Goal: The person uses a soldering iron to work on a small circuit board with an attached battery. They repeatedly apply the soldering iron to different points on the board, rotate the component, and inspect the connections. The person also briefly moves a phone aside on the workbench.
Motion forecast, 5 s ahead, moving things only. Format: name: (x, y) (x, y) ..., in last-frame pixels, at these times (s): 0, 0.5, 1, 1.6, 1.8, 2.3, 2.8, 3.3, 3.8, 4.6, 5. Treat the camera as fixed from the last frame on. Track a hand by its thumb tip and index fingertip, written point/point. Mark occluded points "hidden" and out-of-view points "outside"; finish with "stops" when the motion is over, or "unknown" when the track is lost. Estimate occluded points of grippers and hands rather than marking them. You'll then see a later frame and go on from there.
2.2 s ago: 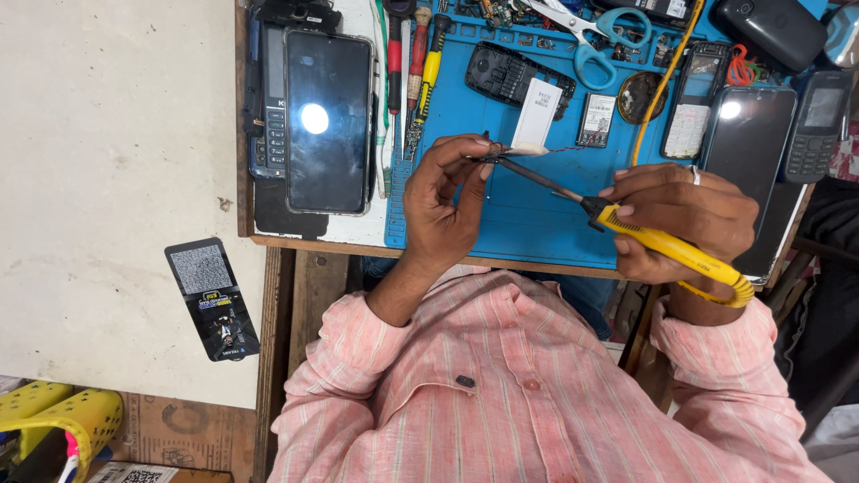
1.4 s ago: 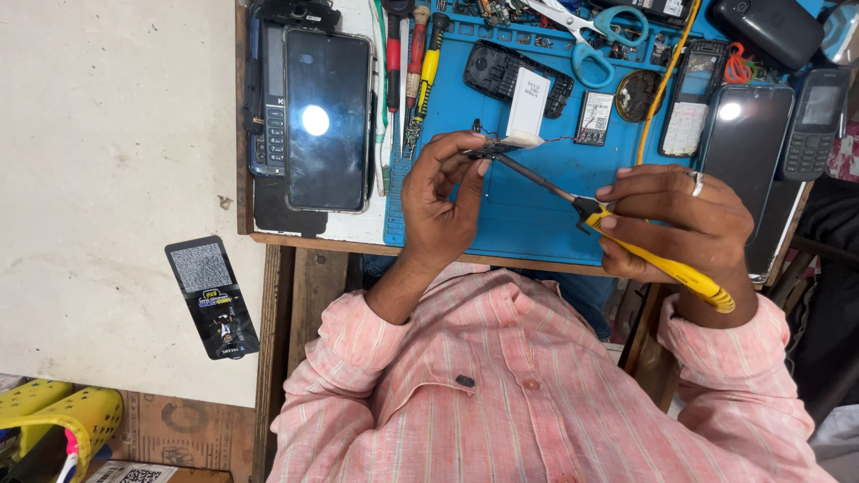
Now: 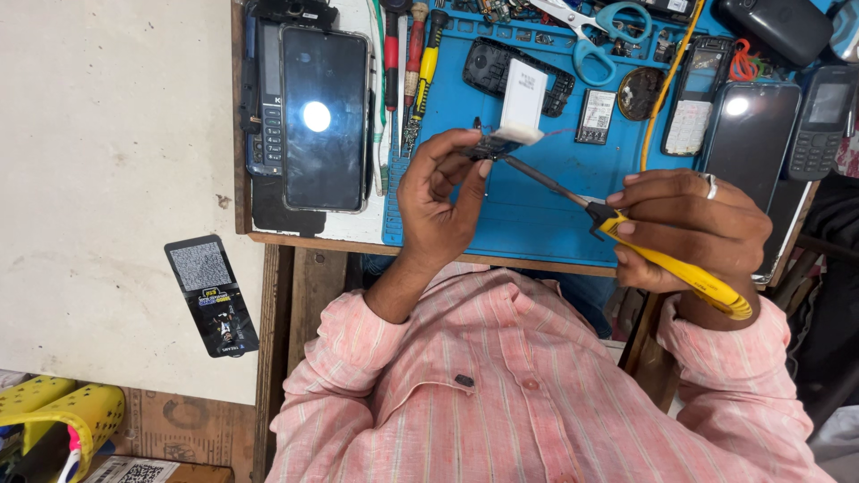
yellow soldering iron: (616, 225) (616, 218) (609, 217) (605, 216) (603, 218) (587, 231) (631, 260) (682, 246) (687, 251) (589, 168) (595, 175)
small circuit board with white battery: (507, 137) (503, 129) (509, 132) (511, 134) (511, 135) (507, 139) (493, 144) (476, 141) (486, 145) (519, 203) (520, 203)
left hand: (486, 165)/(474, 131) (484, 163)/(475, 118) (484, 164)/(478, 122) (484, 166)/(479, 122) (484, 166)/(479, 125) (483, 169)/(478, 129) (469, 170)/(463, 125) (452, 164)/(450, 116) (461, 165)/(459, 121) (493, 170)/(527, 167) (495, 169)/(530, 166)
right hand: (607, 238)/(624, 223) (608, 230)/(626, 212) (602, 227)/(620, 209) (601, 229)/(619, 212) (596, 230)/(610, 212) (581, 238)/(592, 242) (619, 276)/(642, 262) (666, 269)/(693, 246) (672, 270)/(694, 249) (545, 217)/(591, 183) (546, 223)/(593, 186)

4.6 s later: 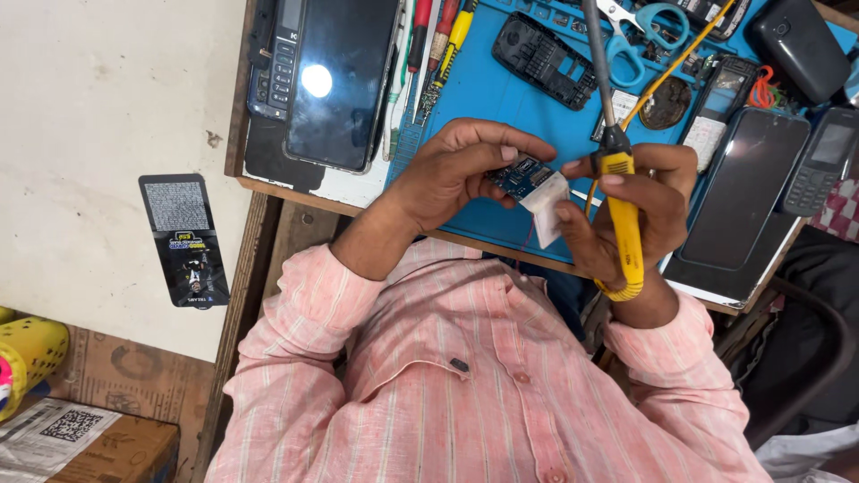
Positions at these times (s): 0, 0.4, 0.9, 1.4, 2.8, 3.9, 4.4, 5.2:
yellow soldering iron: (616, 161) (620, 169) (620, 181) (623, 176) (613, 150) (616, 163) (637, 178) (693, 146)
small circuit board with white battery: (534, 188) (535, 188) (534, 192) (537, 190) (565, 136) (574, 145) (574, 147) (579, 161)
left hand: (513, 149)/(547, 153) (515, 149)/(550, 152) (519, 151)/(548, 152) (522, 150)/(552, 146) (546, 183)/(545, 129) (552, 192)/(548, 147) (554, 191)/(546, 142) (552, 190)/(545, 150)
right hand: (561, 205)/(615, 176) (559, 212)/(617, 180) (560, 223)/(614, 194) (563, 215)/(616, 186) (563, 166)/(602, 160) (572, 166)/(610, 175) (582, 185)/(631, 185) (592, 172)/(682, 157)

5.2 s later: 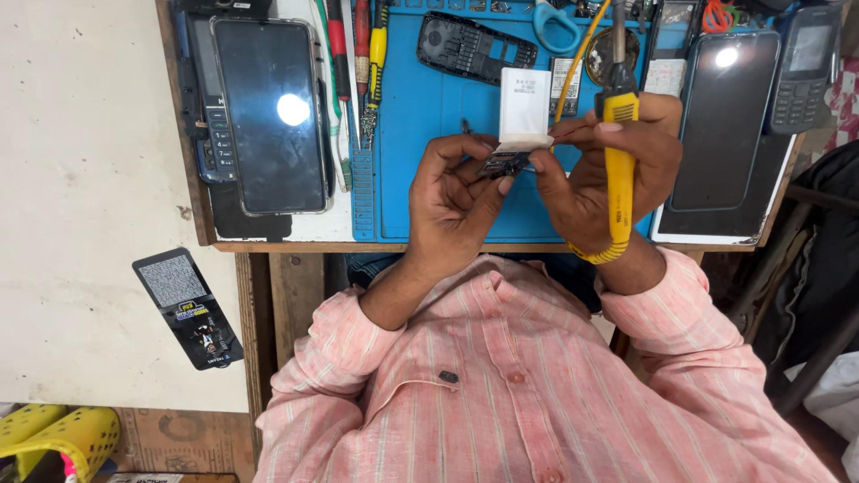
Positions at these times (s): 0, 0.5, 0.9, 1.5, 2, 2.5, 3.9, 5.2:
yellow soldering iron: (620, 109) (618, 125) (620, 138) (622, 138) (624, 142) (624, 142) (640, 149) (630, 154)
small circuit board with white battery: (518, 150) (516, 159) (516, 168) (519, 166) (519, 171) (521, 169) (519, 132) (531, 142)
left hand: (506, 183)/(485, 147) (509, 186)/(487, 158) (507, 190)/(492, 170) (514, 193)/(497, 167) (514, 190)/(504, 168) (512, 191)/(504, 167) (508, 178)/(502, 119) (516, 189)/(507, 134)
right hand: (533, 158)/(610, 124) (532, 174)/(610, 139) (531, 177)/(611, 153) (535, 177)/(612, 152) (530, 180)/(609, 160) (532, 181)/(609, 157) (556, 169)/(627, 160) (546, 180)/(608, 169)

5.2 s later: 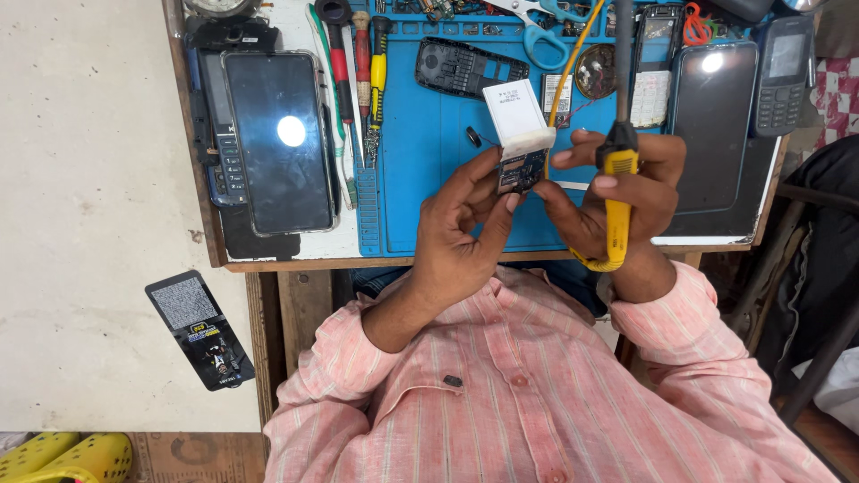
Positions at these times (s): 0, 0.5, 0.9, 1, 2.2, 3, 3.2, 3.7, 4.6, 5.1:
yellow soldering iron: (620, 162) (596, 179) (630, 179) (656, 175) (668, 165) (671, 164) (697, 175) (544, 158) (548, 124) (554, 128)
small circuit board with white battery: (525, 154) (530, 154) (529, 162) (531, 166) (528, 171) (525, 172) (516, 166) (480, 201) (476, 172) (479, 173)
left hand: (513, 200)/(502, 147) (516, 203)/(504, 145) (516, 200)/(509, 155) (515, 204)/(510, 164) (515, 205)/(505, 165) (506, 198)/(503, 153) (495, 203)/(496, 142) (455, 221)/(485, 176) (446, 125)/(468, 118) (449, 126)/(475, 123)
right hand: (541, 190)/(600, 178) (537, 189)/(584, 194) (544, 194)/(610, 189) (547, 196)/(632, 186) (537, 200)/(642, 183) (538, 199)/(649, 183) (560, 208)/(674, 196) (479, 238)/(538, 176) (502, 191)/(543, 141) (523, 201)/(553, 142)

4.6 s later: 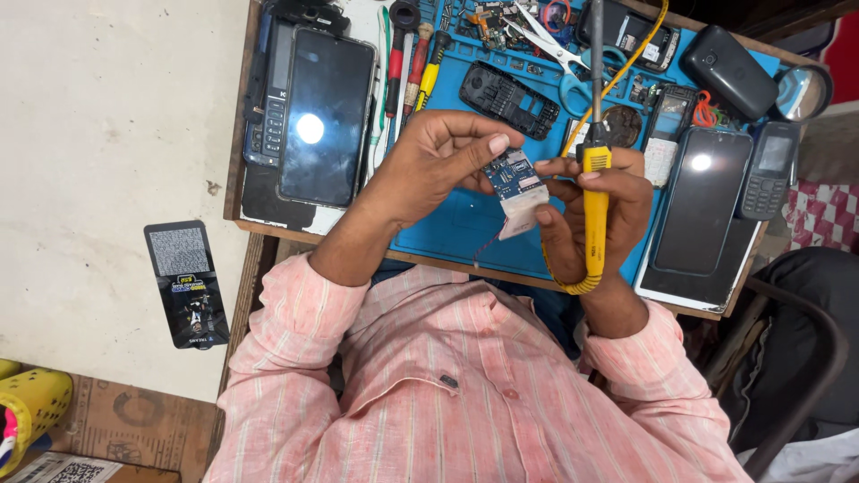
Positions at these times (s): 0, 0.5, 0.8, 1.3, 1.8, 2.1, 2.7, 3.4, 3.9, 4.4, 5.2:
yellow soldering iron: (596, 158) (601, 162) (608, 163) (609, 166) (608, 165) (609, 164) (610, 163) (708, 174) (686, 228) (641, 258) (607, 232)
small circuit board with white battery: (518, 188) (521, 189) (523, 189) (522, 189) (521, 187) (521, 187) (523, 186) (512, 140) (493, 129) stops
left hand: (502, 140)/(518, 139) (504, 141)/(522, 146) (505, 142)/(523, 149) (504, 141)/(522, 150) (504, 140)/(521, 149) (504, 141)/(520, 149) (505, 142)/(522, 148) (491, 159)/(492, 125) (491, 148)/(496, 125) (497, 151)/(493, 139) (500, 152)/(490, 144)
right hand: (540, 209)/(588, 172) (561, 220)/(595, 175) (579, 229)/(604, 174) (579, 229)/(603, 177) (579, 230)/(603, 179) (579, 230)/(602, 179) (578, 230)/(604, 177) (707, 226)/(726, 185) (670, 237)/(709, 215) (630, 274)/(653, 248) (609, 246)/(620, 220)

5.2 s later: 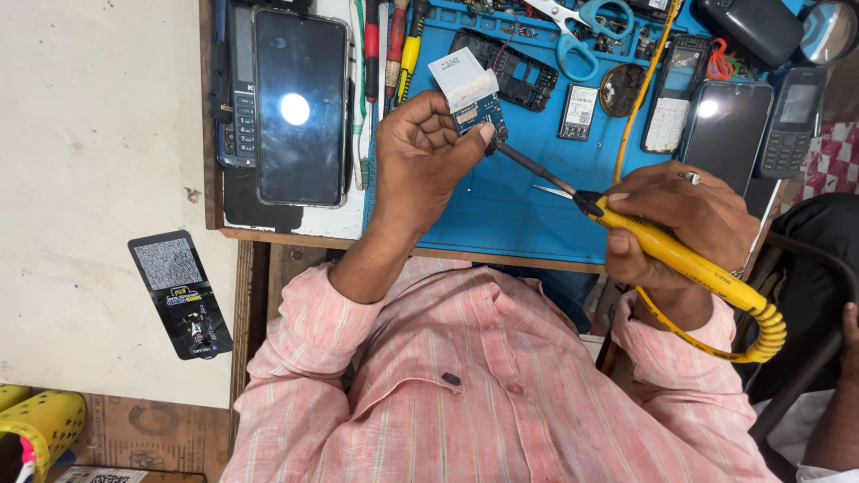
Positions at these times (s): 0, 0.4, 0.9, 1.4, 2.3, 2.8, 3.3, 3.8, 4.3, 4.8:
yellow soldering iron: (607, 213) (604, 208) (595, 208) (645, 223) (640, 112) (693, 116) (648, 174) (662, 146) (684, 155) (654, 229)
small circuit board with white battery: (475, 105) (476, 105) (474, 107) (463, 103) (512, 113) (563, 147) (554, 177) (554, 177) (541, 146) (512, 113)
left hand: (489, 129)/(477, 121) (489, 130)/(477, 125) (485, 132)/(474, 124) (472, 123)/(466, 110) (520, 131)/(523, 113) (518, 207)/(509, 183) (550, 198)/(548, 164) (547, 193)/(541, 171) (536, 164)/(528, 148) (508, 131)/(501, 103)
right hand: (608, 230)/(621, 198) (605, 217)/(620, 194) (595, 213)/(611, 191) (652, 244)/(665, 203) (545, 161)/(640, 128) (593, 158)/(689, 132) (577, 189)/(646, 182) (579, 171)/(664, 157) (680, 185)/(715, 152) (627, 247)/(668, 223)

